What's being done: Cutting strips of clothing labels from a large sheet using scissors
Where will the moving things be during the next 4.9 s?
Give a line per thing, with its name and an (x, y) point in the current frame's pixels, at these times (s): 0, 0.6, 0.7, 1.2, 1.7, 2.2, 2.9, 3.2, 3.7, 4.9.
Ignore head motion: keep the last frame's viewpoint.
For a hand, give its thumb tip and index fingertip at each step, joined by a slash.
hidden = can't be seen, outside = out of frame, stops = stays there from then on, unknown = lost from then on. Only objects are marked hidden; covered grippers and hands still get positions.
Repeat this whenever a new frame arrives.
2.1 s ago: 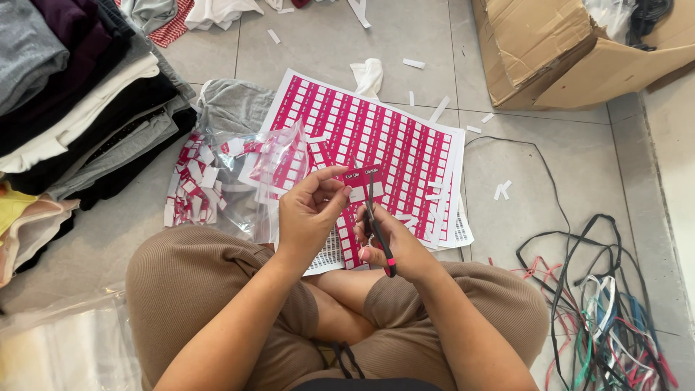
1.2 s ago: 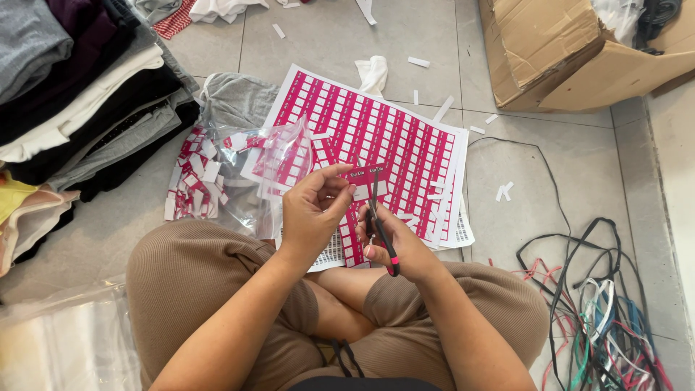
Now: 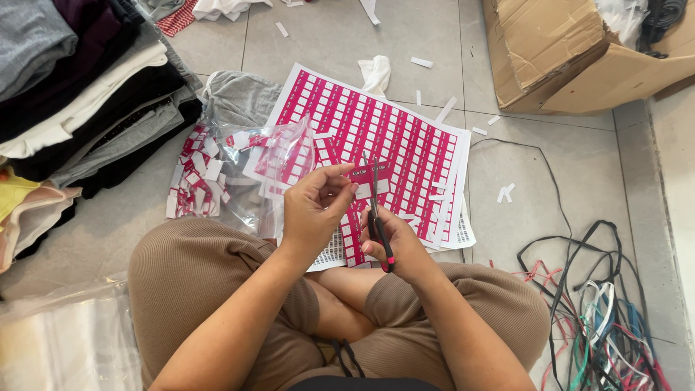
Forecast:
small pink label piece: (369, 180) (373, 184) (373, 184) (372, 185) (376, 189) (375, 189) (378, 191) (379, 194) (379, 195) (383, 201)
left hand: (353, 185)/(350, 163) (357, 188)/(356, 167) (355, 188)/(355, 167) (355, 188)/(354, 166) (359, 191)/(358, 171) (357, 191)/(357, 169) (361, 195)/(362, 174) (363, 197)/(364, 176) (364, 198)/(365, 177) (367, 204)/(370, 181)

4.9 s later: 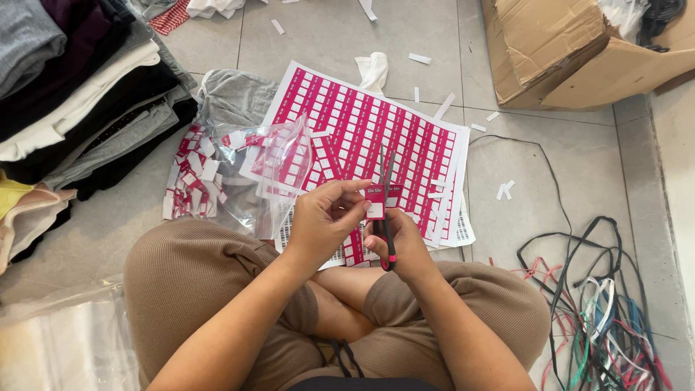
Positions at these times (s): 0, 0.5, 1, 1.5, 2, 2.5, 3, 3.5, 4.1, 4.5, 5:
black and pink scissors: (386, 213) (388, 212) (371, 219) (368, 215) (385, 210) (390, 205) (397, 198) (413, 188) (435, 184) (421, 191) (429, 185)
small pink label piece: (380, 201) (381, 202) (363, 216) (358, 211) (340, 200) (275, 162) hidden hidden hidden hidden hidden
long pink label strip: (330, 171) (330, 171) (330, 171) (330, 171) (330, 171) (330, 171) (330, 171) (342, 193) (362, 205) (366, 166) (365, 153)
left hand: (364, 204)/(367, 181) (366, 206)/(369, 183) (359, 192)/(386, 173) (356, 190)/(382, 170) (332, 185)/(341, 179) (272, 149)/(268, 150) (292, 142)/(292, 130) (351, 228)/(359, 217) (368, 212)/(382, 210) (381, 179)/(388, 184) (299, 126)/(286, 121)
right hand: (358, 242)/(368, 223) (361, 242)/(370, 224) (356, 253)/(358, 236) (357, 238)/(359, 238) (385, 240)/(363, 220) (382, 227)/(369, 213) (381, 222)/(376, 202) (390, 202)/(394, 190) (410, 191)/(416, 182) (384, 232)/(397, 194) (389, 215)/(406, 190)

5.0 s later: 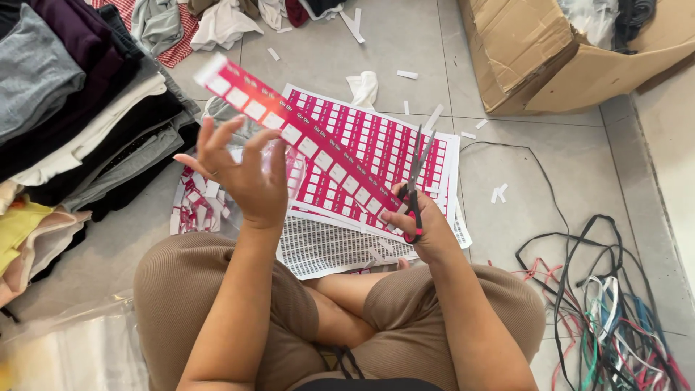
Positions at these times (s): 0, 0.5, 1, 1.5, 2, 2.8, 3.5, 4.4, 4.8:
black and pink scissors: (412, 187) (415, 186) (416, 187) (389, 214) (381, 214) (377, 214) stops
long pink label strip: (309, 142) (282, 187) (311, 212) (275, 211) (276, 210) (272, 209) (270, 206) (260, 210) (260, 210)
left hand: (286, 138)/(275, 135) (258, 182)/(309, 134) (377, 211)/(375, 191) (353, 189)/(338, 162) (353, 194)/(342, 171) stops
right hand: (376, 217)/(391, 193) (378, 212)/(390, 187) (392, 205)/(399, 188) (367, 241)/(366, 204) (370, 253)/(359, 213) (366, 244)/(358, 221) (359, 242)/(362, 229) stops

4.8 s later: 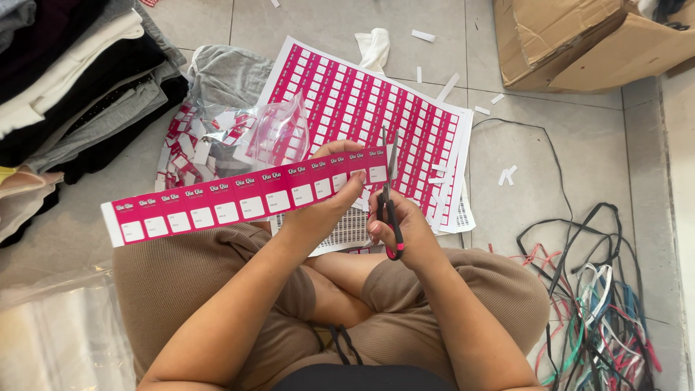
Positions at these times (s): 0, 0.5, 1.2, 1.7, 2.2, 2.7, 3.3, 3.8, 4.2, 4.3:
black and pink scissors: (388, 198) (390, 197) (391, 198) (394, 197) (395, 197) (403, 188) (447, 170) (408, 178) (472, 165) (480, 164)
long pink label strip: (264, 192) (266, 191) (268, 189) (270, 188) (271, 187) (278, 188) (293, 184) (294, 152) (360, 240) (358, 241)
left hand: (364, 169)/(357, 142) (368, 175)/(364, 148) (375, 177)/(370, 148) (376, 180)/(374, 152) (374, 182)/(375, 153) (372, 178)/(370, 149) (392, 201)/(383, 158) (265, 119)/(309, 130) (379, 189)/(392, 235) (371, 187)/(393, 216)
right hand: (367, 226)/(371, 211) (370, 232)/(372, 206) (366, 232)/(374, 206) (370, 228)/(373, 204) (368, 231)/(376, 207) (378, 225)/(380, 185) (401, 185)/(423, 170) (376, 197)/(392, 181) (428, 164)/(451, 153) (431, 166)/(458, 155)

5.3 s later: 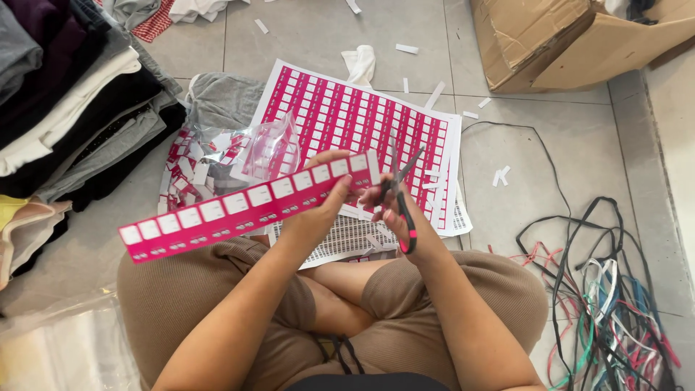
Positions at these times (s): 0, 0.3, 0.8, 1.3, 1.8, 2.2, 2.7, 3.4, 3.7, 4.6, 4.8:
black and pink scissors: (395, 187) (371, 204) stops
long pink label strip: (258, 206) (257, 198) (264, 201) (263, 202) (257, 210) (258, 206) (258, 200) (263, 195) stops
left hand: (348, 176)/(346, 150) (340, 169)/(329, 145) (346, 177)/(340, 155) (350, 179)/(341, 157) (350, 181)/(345, 160) (349, 181)/(342, 160) (345, 176)/(337, 155) (351, 182)/(344, 158) (349, 180)/(343, 157) (356, 183)/(349, 159) (355, 183)/(349, 159)
right hand: (386, 214)/(372, 182) (358, 245)/(351, 203) (364, 245)/(350, 203) (373, 247)/(350, 204) (363, 246)/(351, 207) (356, 235)/(352, 214) (351, 233)/(356, 216) (352, 230)/(354, 209) (353, 229)/(357, 215) stops

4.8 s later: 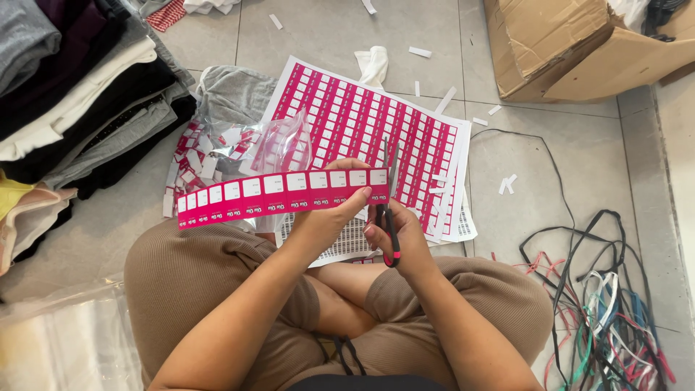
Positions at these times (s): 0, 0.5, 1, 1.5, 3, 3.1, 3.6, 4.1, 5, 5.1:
black and pink scissors: (387, 204) (392, 203) (391, 203) (393, 203) (418, 182) (416, 182) (438, 179) (404, 199) (382, 210) (382, 210)
long pink label strip: (281, 194) (285, 198) (281, 193) (282, 191) (265, 201) (268, 203) (283, 192) (264, 200) (275, 195) (275, 195)
left hand: (370, 187)/(364, 162) (373, 193)/(369, 168) (370, 191)/(367, 166) (370, 192)/(369, 167) (375, 200)/(368, 167) (379, 209)/(371, 173) (373, 200)/(363, 160) (366, 188)/(351, 149) (370, 193)/(356, 151) (370, 194)/(356, 152)
right hand: (362, 228)/(369, 220) (357, 228)/(371, 213) (365, 231)/(368, 208) (370, 225)/(371, 211) (380, 196)/(391, 187) (378, 200)/(392, 187) (399, 191)/(415, 178) (378, 231)/(383, 189) (364, 248)/(358, 204) (366, 249)/(358, 205)

